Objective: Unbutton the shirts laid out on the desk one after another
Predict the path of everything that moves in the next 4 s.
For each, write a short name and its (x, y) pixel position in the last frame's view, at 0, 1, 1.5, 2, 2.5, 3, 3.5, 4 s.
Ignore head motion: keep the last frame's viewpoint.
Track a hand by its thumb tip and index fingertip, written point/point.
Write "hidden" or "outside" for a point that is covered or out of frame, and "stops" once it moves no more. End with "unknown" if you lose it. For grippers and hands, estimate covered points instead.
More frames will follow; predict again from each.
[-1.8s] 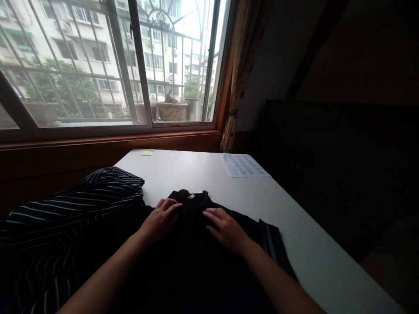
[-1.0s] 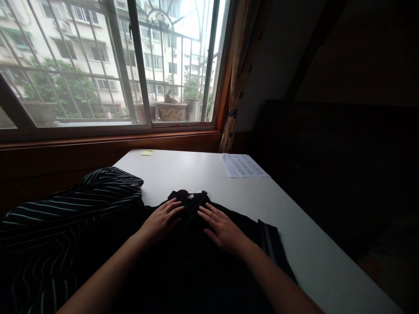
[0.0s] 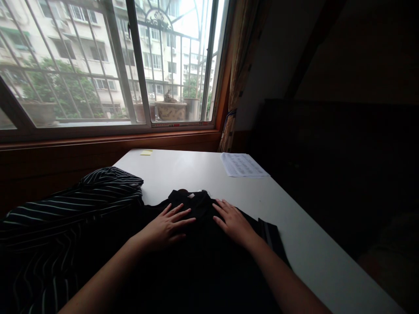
black polo shirt: (191, 260) (193, 265) (196, 276) (196, 281) (199, 279) (199, 276) stops
left hand: (185, 237)/(196, 221) (171, 217)/(176, 206) (172, 242)/(178, 223) (171, 255)/(177, 233) (182, 230)/(182, 215) (182, 222)/(180, 205) (181, 216)/(179, 201) (176, 236)/(177, 216)
right hand: (215, 218)/(213, 205) (227, 214)/(223, 203) (241, 232)/(234, 220) (280, 243)/(286, 243) (292, 237)/(293, 239) (220, 233)/(220, 216) (215, 220)/(217, 204) (220, 232)/(220, 212)

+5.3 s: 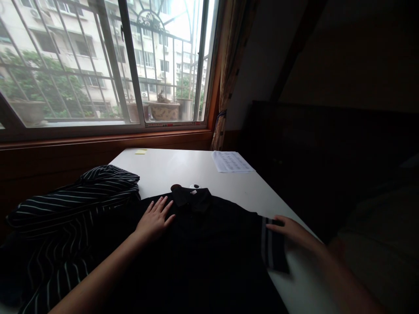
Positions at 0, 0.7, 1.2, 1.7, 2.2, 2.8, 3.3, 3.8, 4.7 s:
left hand: (175, 216)/(173, 202) (229, 233)/(230, 220) (239, 219)/(231, 203) (229, 216)/(227, 202) (229, 215)/(225, 201) (234, 218)/(234, 205) (234, 218)/(233, 204) (225, 284)/(231, 251) (172, 213)/(171, 201)
right hand: (266, 224)/(272, 227) (273, 229)/(275, 227) (276, 227)/(272, 221) (233, 224)/(236, 210) (244, 225)/(245, 211) (245, 225)/(246, 211) (244, 225)/(247, 210) (245, 224)/(247, 210) (224, 223)/(230, 210)

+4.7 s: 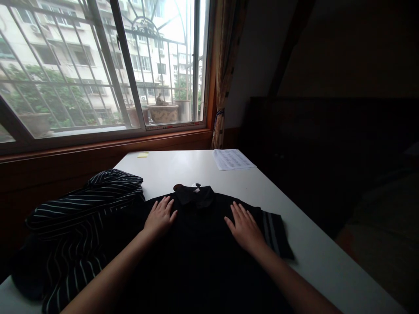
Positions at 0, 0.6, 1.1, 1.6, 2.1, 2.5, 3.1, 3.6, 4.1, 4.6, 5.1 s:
black polo shirt: (196, 258) (199, 259) (200, 255) (200, 254) (203, 252) (204, 252) (206, 253) (205, 255) stops
left hand: (176, 212)/(174, 201) (182, 205)/(181, 197) (183, 201)/(180, 192) (183, 202)/(183, 197) (193, 203)/(193, 194) (192, 202)/(191, 193) (199, 228)/(197, 211) unknown
right hand: (226, 219)/(231, 205) (230, 212)/(236, 201) (229, 205)/(235, 196) (229, 204)/(234, 195) (233, 203)/(237, 194) (236, 202)/(239, 192) (227, 214)/(225, 201) (234, 224)/(235, 208) (233, 224)/(235, 208) (204, 231)/(206, 212) (247, 212)/(250, 201)

